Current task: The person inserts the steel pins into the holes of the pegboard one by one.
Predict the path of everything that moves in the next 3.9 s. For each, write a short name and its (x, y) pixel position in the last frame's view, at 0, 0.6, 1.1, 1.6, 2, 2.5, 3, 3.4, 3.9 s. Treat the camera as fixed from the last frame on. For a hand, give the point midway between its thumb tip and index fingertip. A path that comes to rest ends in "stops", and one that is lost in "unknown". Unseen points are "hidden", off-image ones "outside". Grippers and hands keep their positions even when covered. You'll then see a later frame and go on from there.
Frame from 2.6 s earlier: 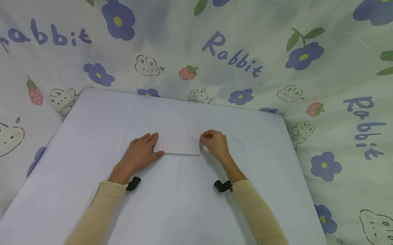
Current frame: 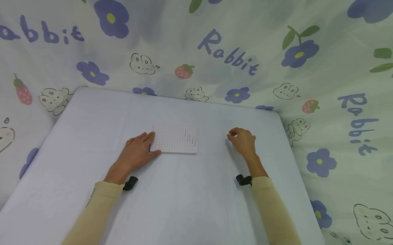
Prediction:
thin steel pin: hidden (237, 139) (234, 139) (232, 143) (226, 140) (205, 144) (197, 147) stops
right hand: (222, 134) (231, 139) (231, 140) (231, 144) (224, 139) (202, 140) (192, 144) (191, 146) (190, 147)

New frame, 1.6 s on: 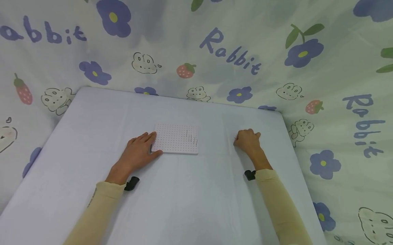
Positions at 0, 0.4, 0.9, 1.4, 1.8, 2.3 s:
thin steel pin: (234, 144) (227, 140) (206, 144) (198, 147) stops
right hand: (233, 144) (226, 139) (203, 140) (193, 144) (192, 146) (191, 147)

